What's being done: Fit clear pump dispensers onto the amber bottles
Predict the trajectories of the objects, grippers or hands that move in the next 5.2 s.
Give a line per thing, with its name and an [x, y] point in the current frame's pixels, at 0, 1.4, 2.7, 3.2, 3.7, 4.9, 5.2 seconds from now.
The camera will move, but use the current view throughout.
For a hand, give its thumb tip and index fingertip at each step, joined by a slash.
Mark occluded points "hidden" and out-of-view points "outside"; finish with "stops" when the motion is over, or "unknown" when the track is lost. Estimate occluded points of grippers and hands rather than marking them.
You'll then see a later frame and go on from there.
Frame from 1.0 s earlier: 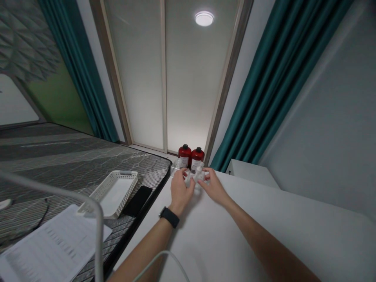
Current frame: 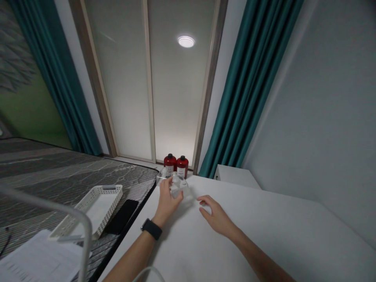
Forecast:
clear square bottle: [180, 190] [171, 184] [201, 211] [209, 211] [217, 212] [218, 221] [216, 220]
clear pump dispenser head: [176, 179] [166, 175] [199, 198] [207, 199] [216, 198] [216, 211] [214, 209]
amber bottle with white label: [182, 168] [185, 171] [234, 209] [242, 201] stops
black bottle cap: [183, 157] [186, 160] [239, 197] [247, 188] stops
left hand: [179, 191]/[174, 180] [173, 188]/[167, 179] [197, 216]/[201, 197] [205, 217]/[207, 200] [212, 216]/[216, 199] [220, 218]/[220, 213] [218, 217]/[216, 212]
right hand: [201, 208]/[196, 202] [183, 167]/[187, 159] [232, 206]/[236, 192] [241, 195]/[243, 185] [251, 196]/[252, 189] [215, 232]/[217, 209] [214, 232]/[217, 210]

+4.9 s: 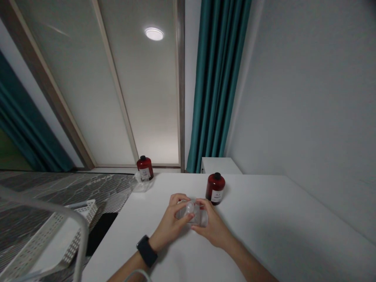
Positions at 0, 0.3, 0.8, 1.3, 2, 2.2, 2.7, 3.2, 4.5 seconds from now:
left hand: [195, 213]/[196, 207] [194, 211]/[193, 206] [192, 215]/[187, 211] [193, 220]/[188, 209] [192, 220]/[189, 204] [193, 220]/[190, 207] [189, 214]/[187, 204] [191, 222]/[190, 203] [193, 223]/[192, 204]
right hand: [194, 226]/[195, 203] [193, 227]/[194, 204] [194, 229]/[196, 206] [196, 228]/[197, 206] [197, 227]/[197, 205] [196, 227]/[197, 205] [197, 229]/[197, 204] [198, 226]/[197, 202] [194, 214]/[194, 201]

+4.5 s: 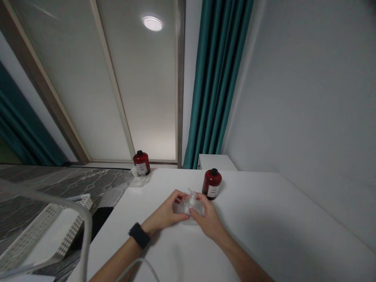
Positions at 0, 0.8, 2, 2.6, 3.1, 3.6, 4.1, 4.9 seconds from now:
clear pump dispenser head: [193, 198] [211, 194] [210, 192] [209, 192] [198, 201] [182, 186] [175, 189] [171, 186]
left hand: [189, 216]/[188, 199] [188, 218]/[188, 200] [188, 217]/[188, 200] [188, 217]/[188, 199] [190, 210]/[192, 203] [174, 192]/[177, 192] [168, 193]/[168, 194] [162, 192]/[162, 192]
right hand: [190, 208]/[190, 195] [206, 198]/[206, 191] [206, 196]/[205, 188] [209, 194]/[210, 186] [198, 203]/[201, 198] [199, 202]/[201, 188] [198, 203]/[199, 190] [198, 204]/[198, 190]

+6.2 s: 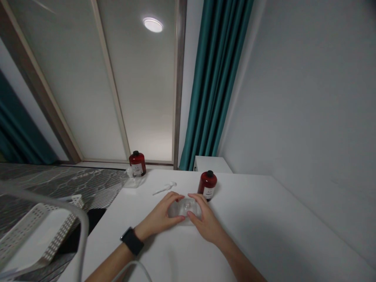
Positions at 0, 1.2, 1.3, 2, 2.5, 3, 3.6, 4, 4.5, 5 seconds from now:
clear square bottle: [186, 211] [177, 196] [178, 198] [181, 191] stops
amber bottle with white label: [207, 186] [202, 194] [200, 198] [185, 214] [183, 215] [184, 214] stops
black bottle cap: [210, 173] [206, 180] [204, 183] [185, 202] [185, 202] [185, 201] [185, 200] stops
left hand: [183, 217]/[185, 199] [175, 199]/[174, 189] [175, 199]/[174, 190] [179, 202]/[184, 193] [184, 205]/[189, 197] [184, 204]/[189, 196] [184, 210]/[179, 202] [185, 212]/[184, 198] [182, 209]/[187, 197] [177, 204]/[184, 197]
right hand: [190, 212]/[187, 196] [201, 192]/[207, 175] [199, 198]/[205, 177] [182, 226]/[190, 187] [179, 228]/[189, 188] [179, 225]/[190, 187] [179, 223]/[193, 186] [181, 223]/[193, 186] [181, 225]/[192, 186] [181, 226]/[192, 186]

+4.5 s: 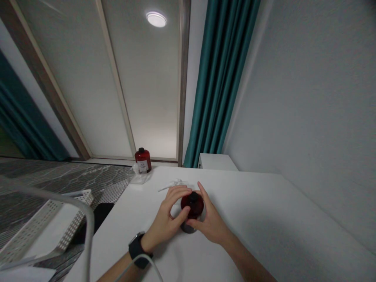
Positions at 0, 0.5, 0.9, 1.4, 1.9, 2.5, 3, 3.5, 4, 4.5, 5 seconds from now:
amber bottle with white label: [192, 209] [192, 210] [191, 210] [191, 210] [191, 209] [191, 210] [191, 210] [191, 212] [192, 211] [192, 212] [200, 208]
black bottle cap: [193, 197] [193, 197] [193, 196] [193, 196] [193, 197] [194, 197] [185, 189] [164, 185] [165, 195] stops
left hand: [188, 206]/[193, 194] [183, 201]/[190, 194] [184, 202]/[190, 192] [189, 206]/[195, 194] [192, 203]/[196, 196] [193, 201]/[193, 194] [184, 193]/[180, 188] [166, 187]/[168, 183] [165, 197]/[168, 195] [169, 193]/[171, 181] [181, 200]/[182, 180]
right hand: [187, 222]/[197, 183] [187, 223]/[198, 183] [187, 223]/[197, 184] [187, 222]/[197, 183] [187, 221]/[196, 183] [186, 223]/[196, 184] [187, 223]/[197, 184] [188, 222]/[197, 185] [189, 221]/[198, 185] [190, 221]/[196, 188] [201, 213]/[199, 189]

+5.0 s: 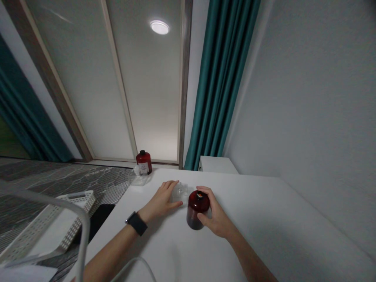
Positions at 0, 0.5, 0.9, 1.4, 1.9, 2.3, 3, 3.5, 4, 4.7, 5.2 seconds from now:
clear square bottle: [182, 195] [182, 197] [180, 199] [180, 201] [182, 203] [181, 202] [180, 199] [180, 201] [180, 202] [180, 205] [181, 208]
amber bottle with white label: [198, 209] [198, 208] [202, 204] [202, 204] [203, 208] [202, 207] [201, 205] [201, 203] [201, 203] [205, 203] [203, 207]
left hand: [180, 202]/[181, 182] [185, 205]/[180, 188] [182, 204]/[178, 187] [180, 205]/[178, 188] [186, 213]/[181, 189] [184, 213]/[179, 190] [182, 208]/[177, 187] [181, 208]/[178, 188] [182, 209]/[178, 189] [184, 215]/[181, 191] [186, 222]/[184, 196]
right hand: [199, 215]/[197, 191] [196, 211]/[201, 186] [200, 206]/[203, 187] [196, 208]/[204, 185] [195, 210]/[203, 189] [194, 209]/[203, 189] [202, 218]/[204, 183] [195, 214]/[202, 185] [196, 211]/[205, 181] [198, 213]/[202, 187] [201, 219]/[197, 191]

